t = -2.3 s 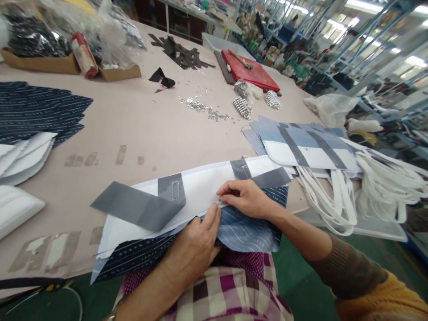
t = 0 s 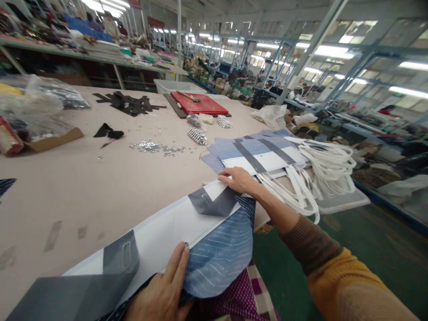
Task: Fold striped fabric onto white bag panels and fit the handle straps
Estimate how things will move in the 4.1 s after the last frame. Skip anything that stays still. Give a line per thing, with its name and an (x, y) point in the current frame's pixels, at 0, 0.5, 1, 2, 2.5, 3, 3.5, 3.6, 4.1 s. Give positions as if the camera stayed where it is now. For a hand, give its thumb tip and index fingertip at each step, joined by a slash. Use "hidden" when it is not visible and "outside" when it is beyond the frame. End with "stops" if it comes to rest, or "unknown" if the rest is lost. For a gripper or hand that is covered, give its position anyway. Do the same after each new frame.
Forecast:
white bag panel with striped lining and gray tabs: (164, 245) (161, 252) (163, 249) (162, 253) (160, 253) (162, 251) (158, 256) stops
white-wrapped hand tool with metal tip: hidden hidden (217, 217) (208, 225) (191, 234) (179, 240) (146, 261) (134, 272) (148, 266)
left hand: (172, 290)/(188, 253) (185, 295)/(188, 252) (190, 298)/(189, 250) (193, 297)/(190, 251) (189, 295)/(189, 253) (189, 297)/(189, 253) (193, 290)/(188, 257) stops
right hand: (219, 179)/(218, 176) (207, 174)/(210, 174) (233, 176)/(233, 194) (217, 190)/(225, 204) (202, 193)/(215, 213) (193, 213)/(204, 237) (123, 253)/(154, 268) (103, 274)/(146, 277) (124, 265)/(156, 271)

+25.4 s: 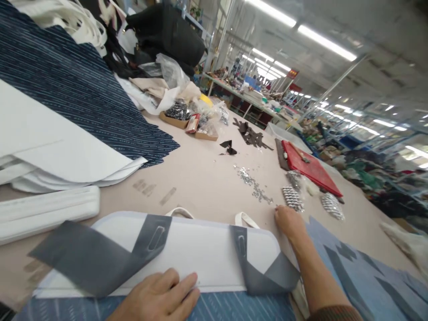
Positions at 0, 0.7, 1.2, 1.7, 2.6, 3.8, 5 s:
white bag panel with striped lining and gray tabs: (191, 272) (177, 271) (173, 268) (174, 265) (173, 269) (180, 278) (179, 271)
white-wrapped hand tool with metal tip: hidden outside outside outside outside (280, 302) hidden
left hand: (181, 305)/(194, 298) outside/(192, 303) stops
right hand: (276, 212)/(274, 215) (199, 281)/(203, 276) (198, 288)/(193, 284) (199, 285)/(194, 286) (203, 276)/(200, 280) (292, 297)/(295, 278) unknown

